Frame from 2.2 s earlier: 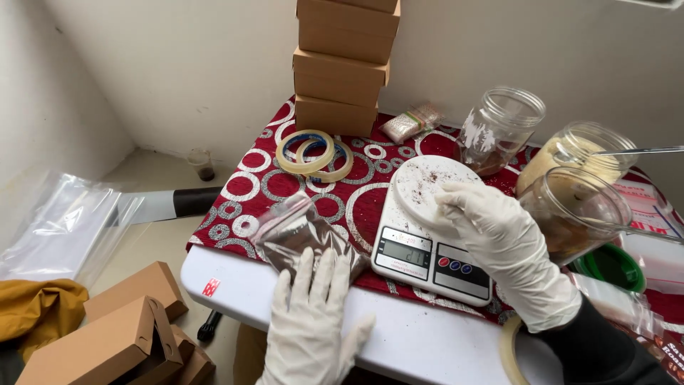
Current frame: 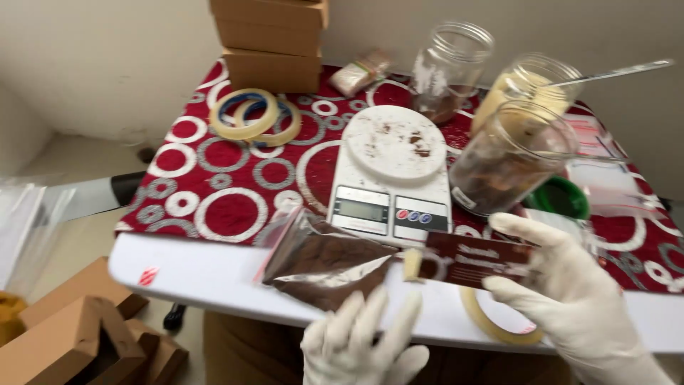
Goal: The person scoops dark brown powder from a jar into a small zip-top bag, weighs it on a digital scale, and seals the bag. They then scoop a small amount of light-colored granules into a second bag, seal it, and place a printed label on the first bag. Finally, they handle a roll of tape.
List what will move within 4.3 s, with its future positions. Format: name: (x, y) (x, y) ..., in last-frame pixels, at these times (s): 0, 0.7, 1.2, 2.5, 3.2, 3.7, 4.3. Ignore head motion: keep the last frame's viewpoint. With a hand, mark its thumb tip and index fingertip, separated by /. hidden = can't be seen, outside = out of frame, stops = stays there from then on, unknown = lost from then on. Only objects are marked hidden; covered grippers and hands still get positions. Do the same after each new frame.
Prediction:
zip-top bag of brown powder: (326, 264) (349, 295) (354, 298) (353, 308) (350, 306) (350, 313) (307, 303)
brown Sawah Roastery label: (477, 263) (401, 250) (358, 285) (360, 275) (354, 302) (355, 300) (304, 271)
left hand: (426, 356)/(415, 297) (333, 332)/(340, 324) (335, 331)/(337, 319) (322, 318)/(338, 293) (330, 340)/(338, 322) (334, 339)/(338, 319) (285, 328)/(299, 282)
right hand: (489, 287)/(497, 220) (422, 277)/(432, 222) (384, 302)/(374, 257) (380, 331)/(352, 308) (376, 342)/(352, 317) (360, 340)/(346, 318) (330, 344)/(309, 299)

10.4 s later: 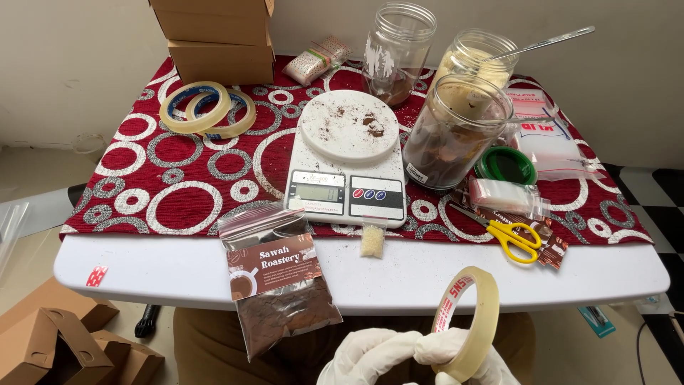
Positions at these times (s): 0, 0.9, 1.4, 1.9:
clear tape roll with red-printed core: (465, 324) (448, 326) (446, 333) (450, 333)
left hand: (411, 376)/(416, 342) (434, 356)/(443, 335) (425, 357)/(424, 359) (422, 362)/(431, 365)

